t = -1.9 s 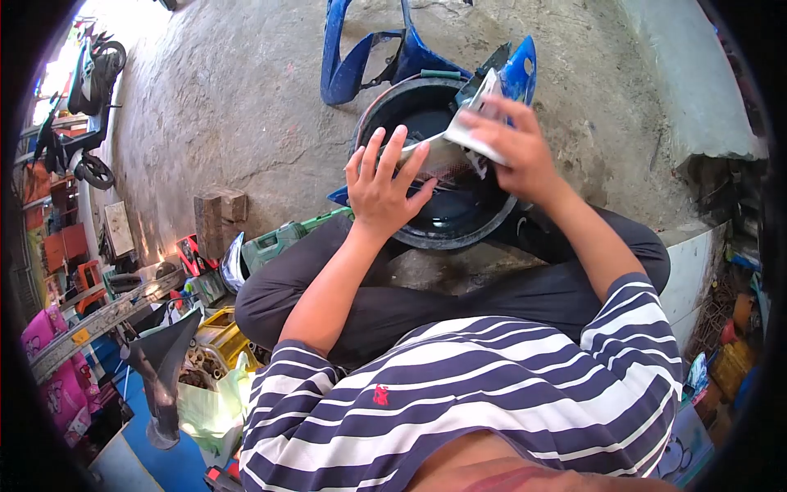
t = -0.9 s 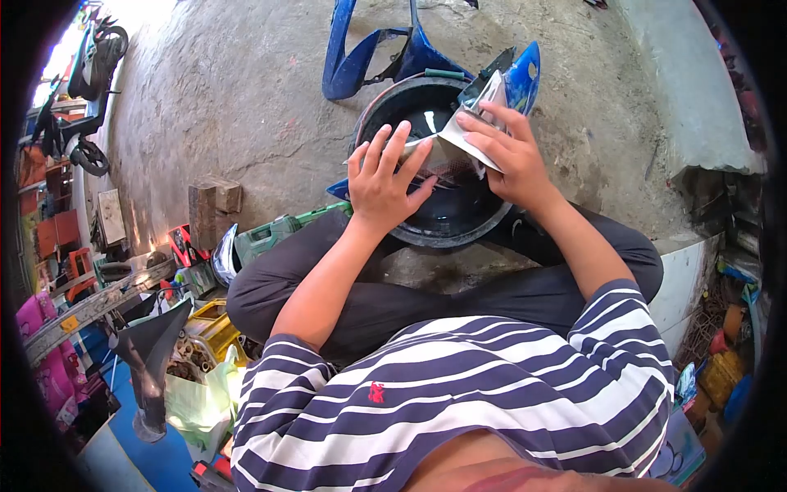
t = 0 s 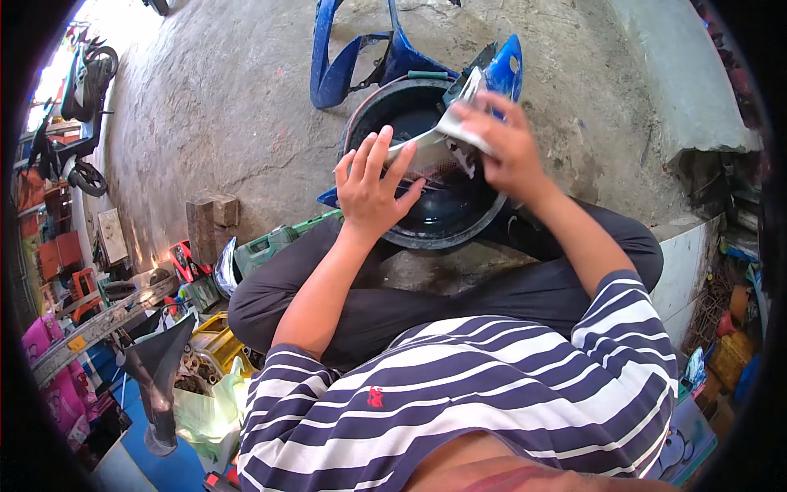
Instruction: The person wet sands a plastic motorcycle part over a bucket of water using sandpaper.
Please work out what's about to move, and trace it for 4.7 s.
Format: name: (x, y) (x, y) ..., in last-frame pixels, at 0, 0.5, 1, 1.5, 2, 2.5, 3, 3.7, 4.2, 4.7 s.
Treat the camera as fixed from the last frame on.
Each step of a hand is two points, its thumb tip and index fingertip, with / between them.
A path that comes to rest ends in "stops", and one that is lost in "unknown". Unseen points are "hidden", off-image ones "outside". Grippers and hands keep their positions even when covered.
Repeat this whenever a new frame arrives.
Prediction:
blue and silver motorcycle fairing panel: (443, 153) (445, 147) (444, 152) (454, 153) (459, 157) (457, 157) stops
piece of reddish-brown sandpaper: (466, 129) (484, 100) (472, 122) (532, 152) (529, 151) (527, 151) (529, 144) (524, 142) (525, 144) (516, 142)
right hand: (477, 143)/(463, 126) (493, 115)/(483, 97) (487, 130)/(471, 113) (533, 141)/(526, 129) (519, 143)/(519, 132) (521, 146)/(527, 131) (516, 149)/(524, 128) (513, 150)/(517, 121) (516, 154)/(513, 120) (511, 151)/(507, 113)

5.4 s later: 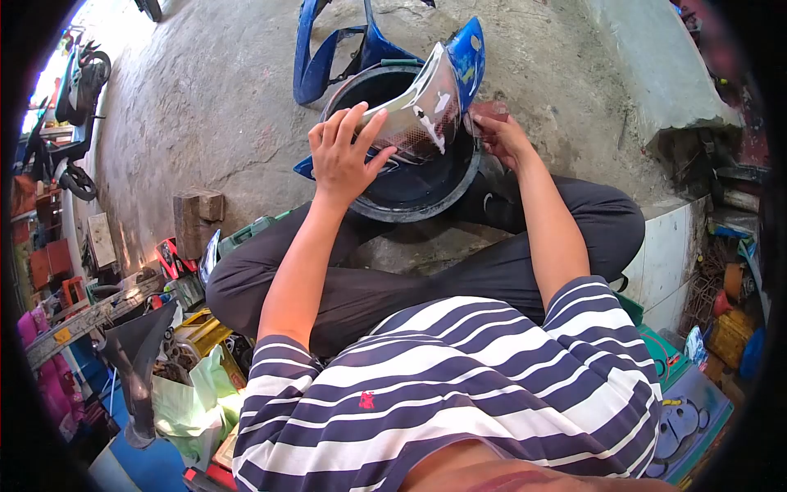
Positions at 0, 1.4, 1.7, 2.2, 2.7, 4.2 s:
blue and silver motorcycle fairing panel: (418, 121) (403, 112) (394, 108) (385, 117) stops
piece of reddish-brown sandpaper: (487, 118) (470, 119) (471, 119) (464, 119) stops
left hand: (390, 149)/(384, 112) (369, 138)/(338, 86) (346, 118)/(324, 60) (335, 127)/(315, 117) (356, 142)/(342, 135) (354, 143)/(343, 116)
right hand: (476, 117)/(478, 114) (466, 133)/(475, 119) (465, 132)/(473, 119) (447, 141)/(453, 126) (430, 176)/(428, 175) (434, 169)/(433, 163)

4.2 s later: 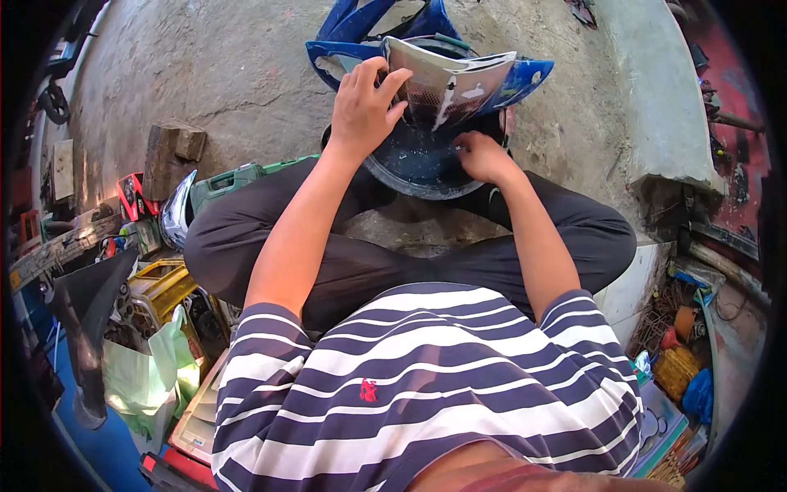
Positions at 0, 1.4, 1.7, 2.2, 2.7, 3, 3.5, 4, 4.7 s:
right hand: (461, 153)/(457, 147) (497, 77)/(507, 47) (439, 166)/(447, 134) (439, 157)/(437, 158) (471, 77)/(458, 89) (515, 25)/(500, 28) (462, 102)/(491, 63) (436, 159)/(445, 146) (441, 132)/(434, 146)

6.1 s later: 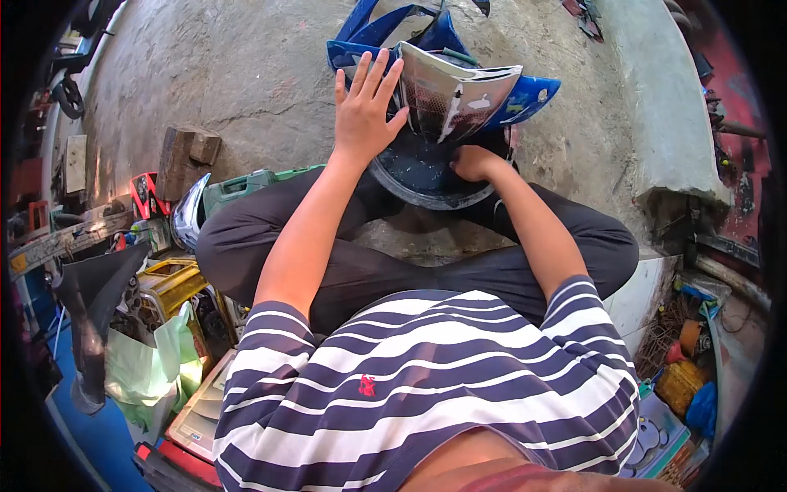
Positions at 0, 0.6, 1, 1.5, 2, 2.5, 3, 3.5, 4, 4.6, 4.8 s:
right hand: (452, 165)/(459, 164) (438, 140)/(429, 158) (438, 40)/(422, 52) (453, 77)/(439, 82) (441, 164)/(446, 166) (448, 119)/(440, 135) (405, 15)/(397, 26) (450, 120)/(452, 124) (442, 169)/(445, 169) (436, 100)/(427, 108) (428, 111)/(416, 112)

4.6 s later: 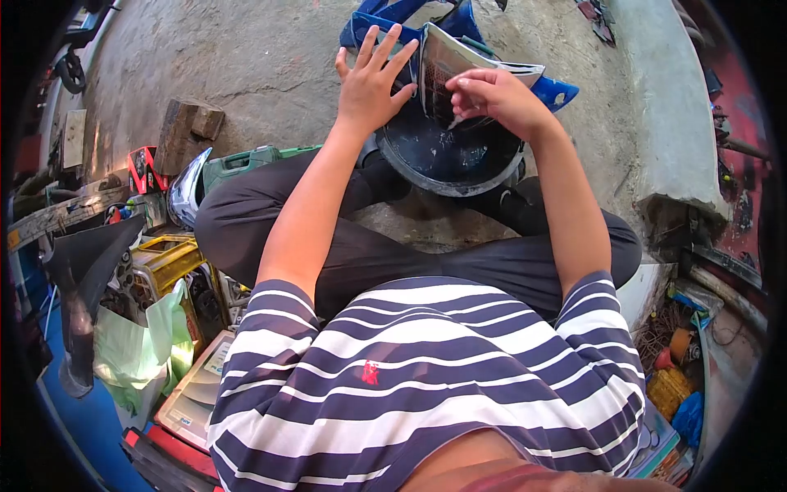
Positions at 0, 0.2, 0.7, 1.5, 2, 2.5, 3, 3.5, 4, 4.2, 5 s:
blue and silver motorcycle fairing panel: (473, 71) (471, 73) (470, 86) (472, 88) (470, 90) (471, 87) (473, 88) (471, 89) (473, 90) (477, 93) (482, 93)
left hand: (413, 87)/(417, 45) (411, 87)/(415, 44) (414, 89)/(417, 44) (417, 88)/(418, 43) (417, 89)/(418, 45) (418, 89)/(418, 43) (421, 90)/(423, 45) (422, 95)/(429, 48) (432, 102)/(429, 49) (439, 111)/(448, 61) (448, 128)/(466, 82)
right hand: (458, 84)/(447, 91) (449, 94)/(435, 94) (454, 140)/(439, 133) (440, 140)/(432, 155) (449, 18)/(433, 24) (461, 152)/(462, 152) (464, 137)/(453, 144) (535, 66)/(526, 56) (547, 123)/(542, 109) (561, 119)/(554, 110) (527, 118)/(517, 119)

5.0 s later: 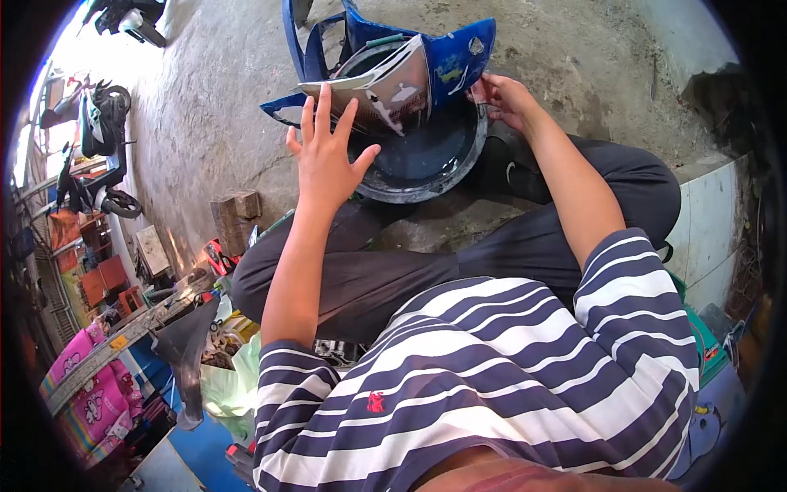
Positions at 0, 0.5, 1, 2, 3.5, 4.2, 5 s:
blue and silver motorcycle fairing panel: (381, 98) (377, 97) (378, 101) (394, 132) (398, 132) (402, 130) (404, 130)
piece of reddish-brown sandpaper: (480, 92) (494, 88) (497, 92) (456, 92) (402, 133) (421, 88) (406, 101)
left hand: (373, 149)/(355, 103) (377, 139)/(354, 90) (355, 112)/(345, 83) (373, 134)/(374, 110) (394, 188)/(393, 151) (404, 191)/(397, 150) (414, 186)/(405, 150)
right hand: (481, 73)/(471, 81) (498, 71)/(494, 66) (507, 81)/(496, 68) (465, 101)/(448, 77) (444, 137)/(407, 125) (451, 117)/(421, 93) (445, 111)/(413, 95)

